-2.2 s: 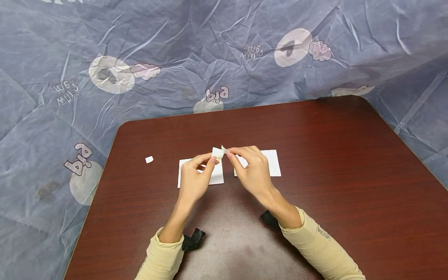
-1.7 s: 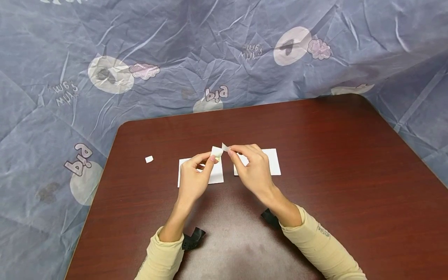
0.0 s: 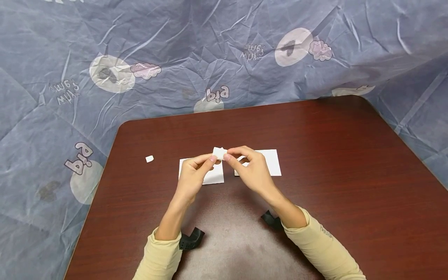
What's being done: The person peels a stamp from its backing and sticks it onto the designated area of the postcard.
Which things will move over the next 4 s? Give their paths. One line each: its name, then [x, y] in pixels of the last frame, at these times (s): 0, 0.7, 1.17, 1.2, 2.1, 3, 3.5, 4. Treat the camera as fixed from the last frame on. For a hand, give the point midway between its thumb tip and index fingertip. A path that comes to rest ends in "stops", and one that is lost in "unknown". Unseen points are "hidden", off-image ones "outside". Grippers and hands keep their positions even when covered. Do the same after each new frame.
green postage stamp: [223, 152] [224, 148] [224, 149] [224, 149] [221, 151] [219, 151] [212, 156] [215, 159]
white stamp backing paper: [218, 153] [201, 148] [164, 142] [162, 142] [144, 159] [141, 161] stops
left hand: [222, 158] [207, 147] [170, 142] [167, 142] [152, 156] [209, 155] [215, 158] [216, 159]
right hand: [230, 156] [232, 151] [232, 151] [231, 151] [230, 152] [229, 152] [219, 162] [220, 160]

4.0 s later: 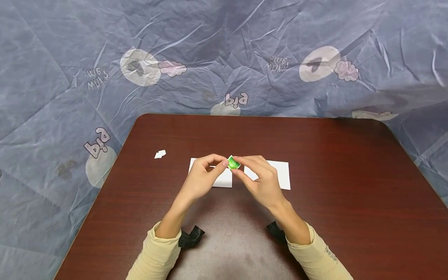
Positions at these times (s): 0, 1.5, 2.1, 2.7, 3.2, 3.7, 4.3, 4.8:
green postage stamp: [233, 163] [239, 165] [238, 164] [241, 164] [243, 167] [266, 158] [287, 157] [285, 161]
left hand: [233, 163] [240, 166] [241, 165] [241, 165] [243, 166] [261, 175] [285, 181] [291, 184]
right hand: [237, 165] [242, 164] [241, 164] [244, 162] [250, 167] [274, 160] [294, 159] [293, 163]

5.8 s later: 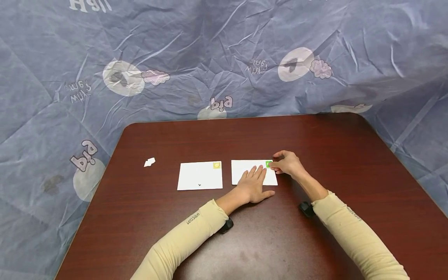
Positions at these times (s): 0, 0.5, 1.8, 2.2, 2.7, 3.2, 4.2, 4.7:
right hand: [277, 160] [277, 159] [278, 159] [277, 158] [278, 159] [281, 160] [280, 154] [277, 151]

